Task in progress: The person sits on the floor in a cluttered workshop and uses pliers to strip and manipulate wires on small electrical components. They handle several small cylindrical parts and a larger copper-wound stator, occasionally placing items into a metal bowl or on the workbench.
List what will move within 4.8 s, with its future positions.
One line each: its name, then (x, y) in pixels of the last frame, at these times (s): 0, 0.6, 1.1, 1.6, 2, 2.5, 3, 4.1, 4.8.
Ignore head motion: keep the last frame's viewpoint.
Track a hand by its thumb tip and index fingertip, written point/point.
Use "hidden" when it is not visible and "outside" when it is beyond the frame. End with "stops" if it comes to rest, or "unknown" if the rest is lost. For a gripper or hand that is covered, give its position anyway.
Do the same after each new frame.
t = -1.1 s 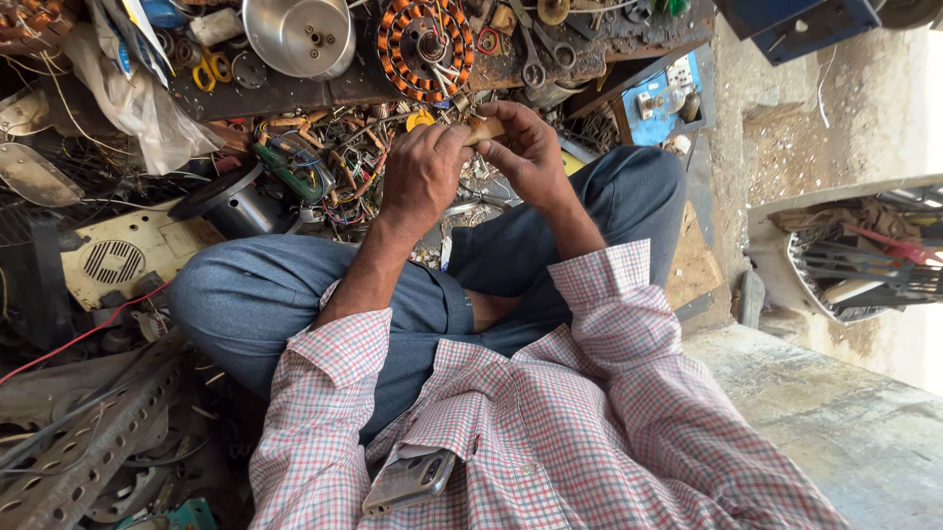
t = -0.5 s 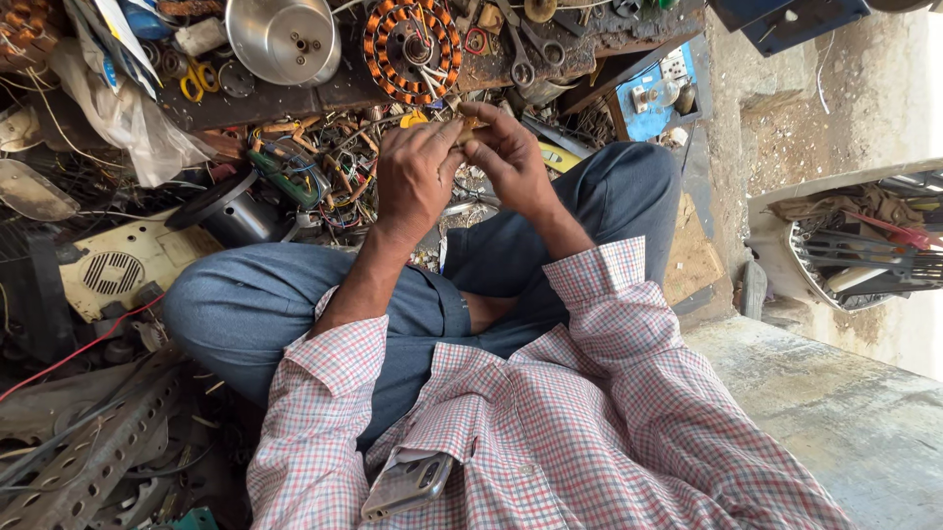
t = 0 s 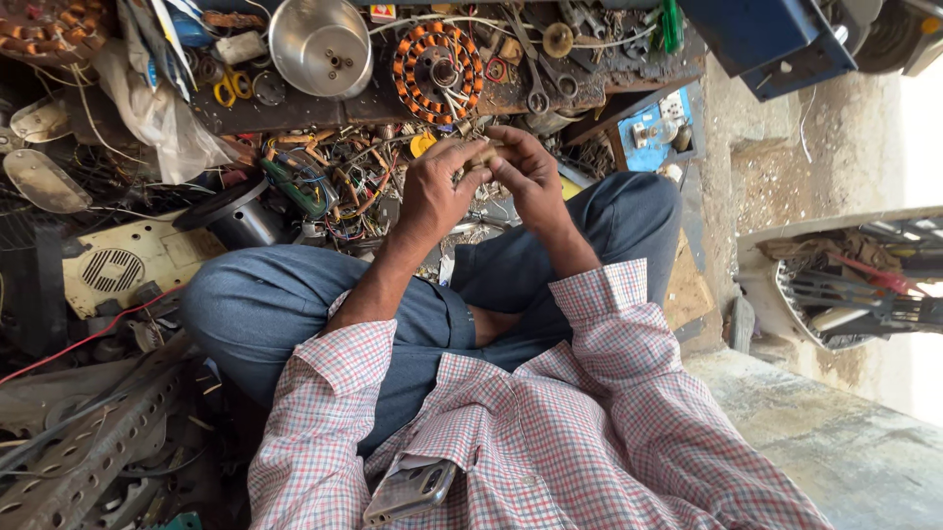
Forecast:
small tan roll: (483, 153) (468, 150) (466, 151) (463, 163) (460, 160) (464, 155) (467, 149) (527, 104) (533, 80)
left hand: (486, 175)/(480, 143) (463, 163)/(475, 135) (462, 167)/(455, 141) (453, 170)/(450, 157) (458, 165)/(455, 156) (451, 161)/(449, 153) (455, 154)/(461, 146) (458, 159)/(451, 129) (459, 180)/(453, 156)
right hand: (493, 163)/(489, 132) (470, 162)/(466, 135) (477, 159)/(478, 145) (466, 174)/(466, 159) (468, 166)/(470, 158) (474, 164)/(472, 151) (474, 159)/(473, 153) (537, 117)/(532, 98) (544, 110)/(585, 67)

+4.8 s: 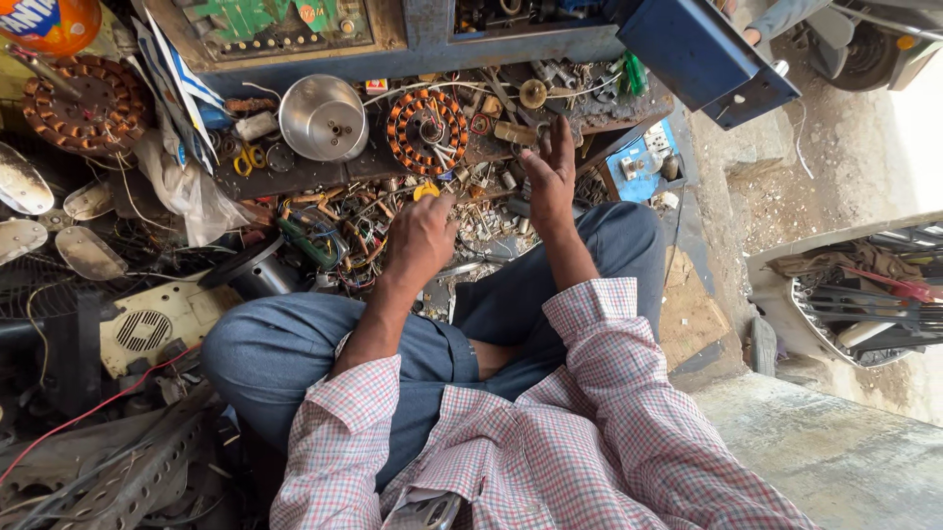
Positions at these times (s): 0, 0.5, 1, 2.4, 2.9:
smartphone in a clear case: (432, 517) hidden hidden (388, 346) (231, 411)
left hand: (456, 224)/(449, 204) (446, 255)/(440, 242) (442, 251)/(438, 236) (423, 387)/(328, 329) (271, 427)/(161, 433)
right hand: (528, 156)/(563, 115) (474, 484)/(427, 457) (408, 486)/(405, 452) (447, 318)/(357, 330) (479, 243)/(467, 227)

